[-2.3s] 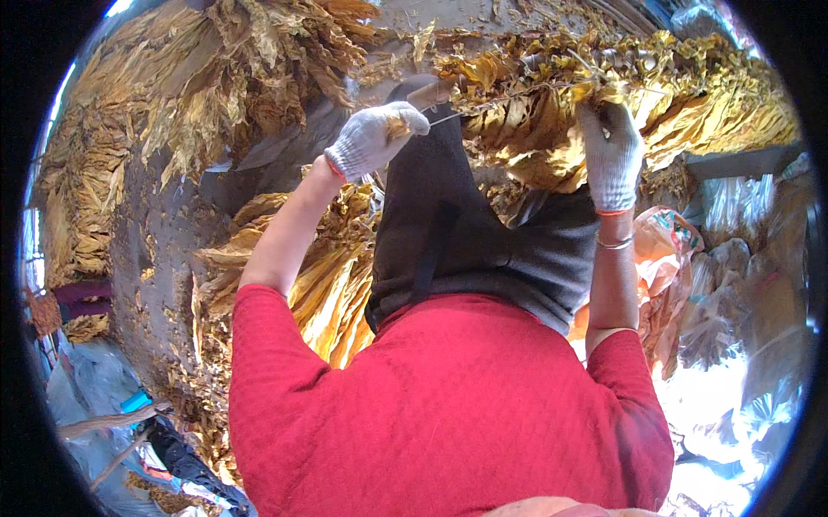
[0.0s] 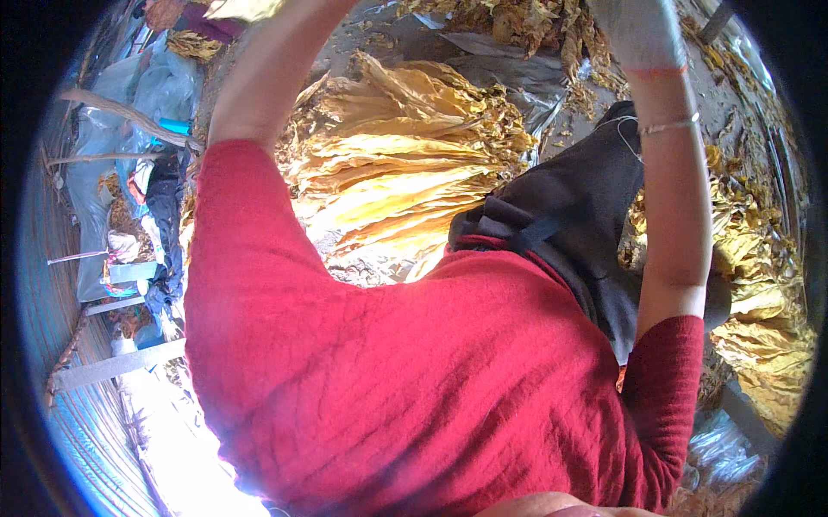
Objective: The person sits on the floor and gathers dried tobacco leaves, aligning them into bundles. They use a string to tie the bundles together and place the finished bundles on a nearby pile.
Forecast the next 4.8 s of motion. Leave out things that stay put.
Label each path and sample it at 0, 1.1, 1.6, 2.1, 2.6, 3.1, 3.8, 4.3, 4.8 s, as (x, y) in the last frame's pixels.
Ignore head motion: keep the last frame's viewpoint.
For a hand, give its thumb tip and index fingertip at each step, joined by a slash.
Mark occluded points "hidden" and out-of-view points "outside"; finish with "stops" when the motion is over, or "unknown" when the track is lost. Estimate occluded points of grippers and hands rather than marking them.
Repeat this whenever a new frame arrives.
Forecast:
thin white string: (626, 133) (626, 133) (626, 133) (640, 144) (652, 154) (664, 165) (628, 150) stops
bunch of dried tobacco leaves: (246, 9) (437, 96) hidden hidden hidden hidden hidden hidden hidden
bunch of dried tobacco leaves: hidden hidden hidden hidden hidden hidden (685, 122) (672, 107) (606, 55)
right hand: outside (697, 208)/(700, 188) (663, 184)/(659, 173) (645, 218)/(654, 207) (652, 163)/(669, 170) (672, 185)/(682, 184) (680, 203)/(691, 196) (690, 134)/(697, 124) (699, 119)/(689, 114)

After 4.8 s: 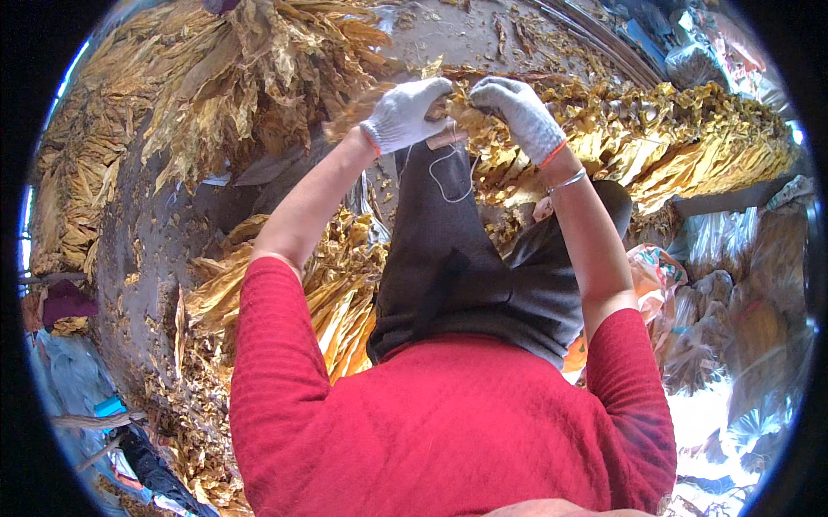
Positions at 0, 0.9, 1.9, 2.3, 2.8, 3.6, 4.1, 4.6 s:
thin white string: (442, 185) (442, 185) (442, 185) (442, 185) (452, 161) (454, 175) hidden hidden
bunch of dried tobacco leaves: (362, 114) (378, 203) (243, 292) hidden hidden hidden hidden hidden
bunch of dried tobacco leaves: hidden hidden hidden hidden hidden (494, 131) (493, 136) (512, 131)
left hand: (448, 116)/(448, 88) (454, 124)/(444, 119) (285, 290)/(277, 268) (322, 243)/(313, 201) (433, 156)/(437, 137) (448, 127)/(463, 124) (477, 123)/(477, 110) (475, 125)/(473, 112)
right hand: (480, 91)/(468, 95) (450, 140)/(455, 138) (470, 144)/(467, 135) (461, 171)/(462, 168) (502, 187)/(512, 168) (473, 145)/(486, 145) (478, 151)/(493, 141) (511, 139)/(519, 134)

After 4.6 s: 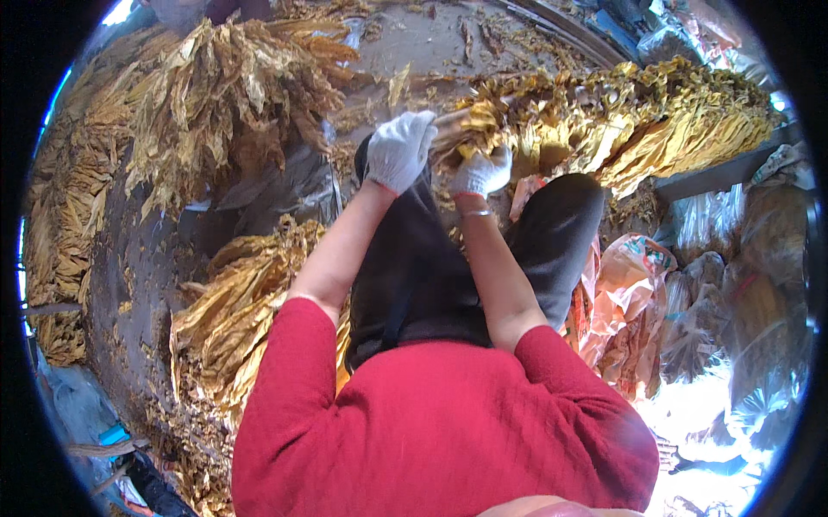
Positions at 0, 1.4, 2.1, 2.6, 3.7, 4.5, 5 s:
thin white string: hidden (410, 178) (412, 171) (411, 180) (377, 162) (370, 167) (380, 176)
bunch of dried tobacco leaves: (476, 132) (461, 135) (474, 145) (439, 152) (431, 177) (466, 207) (445, 204)
left hand: (432, 129)/(430, 117) (428, 89)/(419, 89) (478, 133)/(475, 130) (390, 204)/(387, 201) (342, 154)/(350, 154) (453, 186)/(447, 168) (417, 170)/(416, 166)
right hand: (475, 140)/(483, 134) (458, 157)/(462, 139) (448, 159)/(450, 145) (443, 164)/(459, 147) (432, 158)/(449, 151) (459, 187)/(462, 168) (430, 195)/(431, 171)

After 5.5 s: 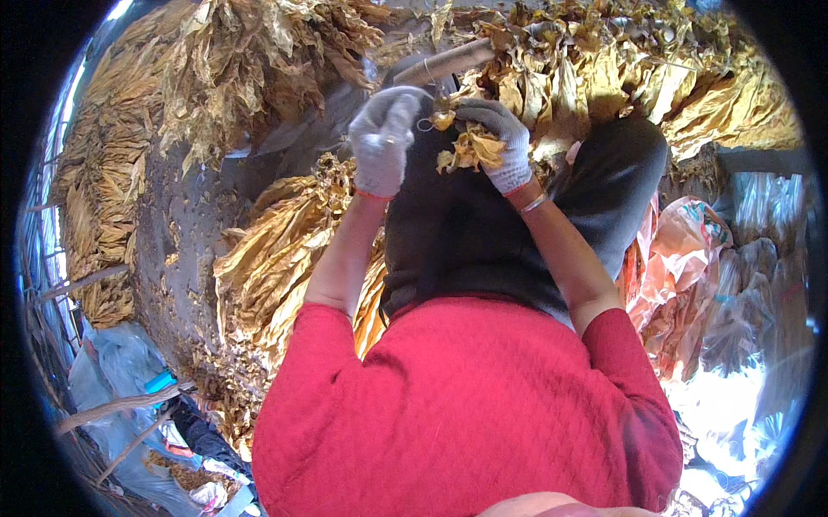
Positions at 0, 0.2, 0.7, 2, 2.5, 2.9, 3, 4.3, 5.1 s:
thin white string: (423, 121) (391, 99) (422, 117) (405, 114) (454, 147) (439, 134) (435, 130) (401, 138) (412, 129)
bunch of dried tobacco leaves: (471, 145) (475, 147) (479, 136) (536, 187) (513, 174) (492, 145) (488, 140) (437, 124) (649, 198)
left hand: (409, 97)/(418, 93) (433, 125)/(439, 121) (374, 115)/(380, 114) (493, 157)/(495, 136) (429, 111)/(434, 109) (450, 120)/(433, 104) (432, 106)/(419, 98) (386, 173)/(383, 166) (379, 152)/(374, 133)
right hand: (461, 128)/(460, 112) (464, 126)/(463, 106) (469, 119)/(466, 95) (525, 166)/(532, 139) (490, 151)/(496, 118) (478, 121)/(469, 92) (469, 119)/(459, 91) (432, 109)/(436, 63) (763, 219)/(766, 197)

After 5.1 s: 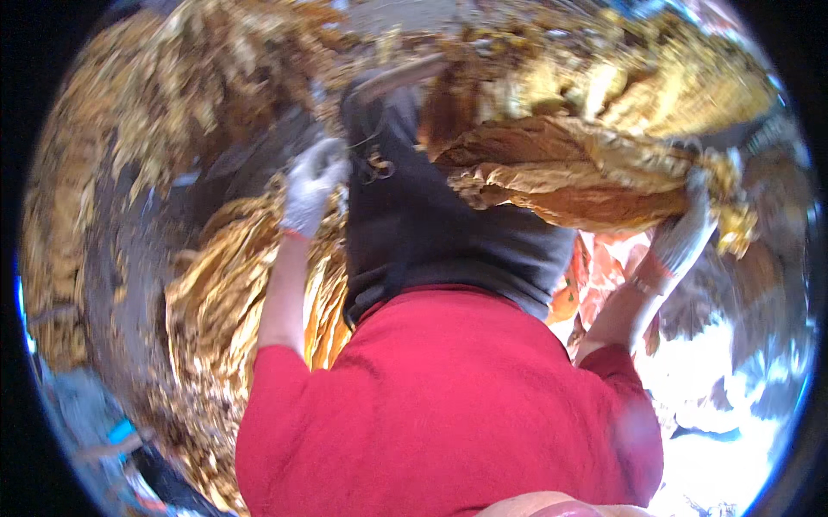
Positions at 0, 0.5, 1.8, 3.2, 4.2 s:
bunch of dried tobacco leaves: (589, 174) (527, 62) (202, 238) hidden hidden
left hand: (337, 160)/(332, 143) (491, 60)/outside (194, 288)/(176, 237) (388, 60)/(377, 40) (465, 51)/(468, 48)
right hand: (693, 170)/(694, 153) outside (254, 208)/(244, 227) (406, 163)/(404, 130) (459, 108)/(460, 96)

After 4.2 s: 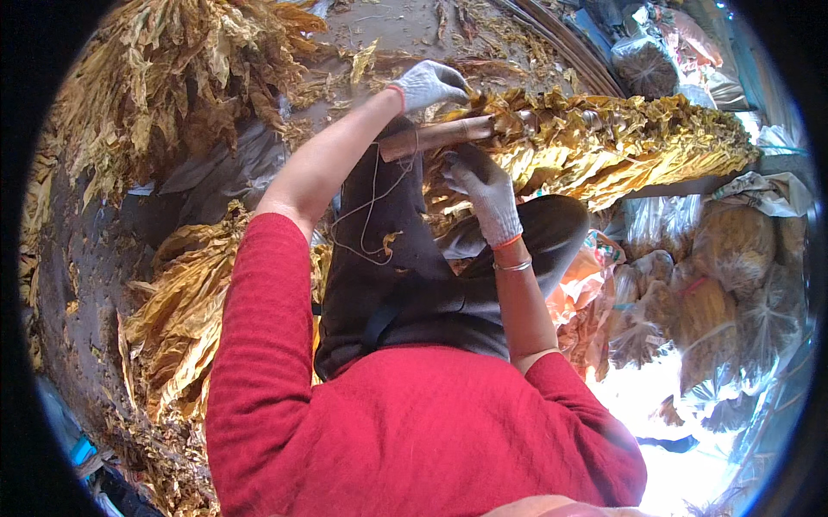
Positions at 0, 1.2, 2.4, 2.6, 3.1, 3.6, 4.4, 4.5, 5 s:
thin white string: (367, 217) (367, 217) (397, 192) (393, 182) (367, 209) (353, 209) (406, 186) (408, 178) (393, 209)
small bunch of orange tobacco leaves: (474, 100) (327, 97) (324, 138) (284, 149) (321, 151) (302, 152) (289, 238) (313, 230) (306, 245)
bunch of brown tobacco leaves: hidden hidden hidden hidden (454, 140) (442, 143) (450, 194) (446, 185) (488, 227)
left hand: (467, 98)/(469, 93) (439, 96)/(428, 73) (404, 75)/(396, 75) (433, 158)/(407, 135) (424, 108)/(413, 119) (441, 69)/(425, 75) (405, 256)/(407, 241) (425, 263)/(419, 249) (395, 278)/(396, 266)
right hand: (455, 168)/(454, 151) (478, 136)/(466, 127) (376, 249)/(372, 235) (360, 233)/(361, 218) (450, 166)/(477, 143) (439, 164)/(459, 148) (459, 175)/(463, 155) (441, 179)/(447, 157) (506, 208)/(515, 195)

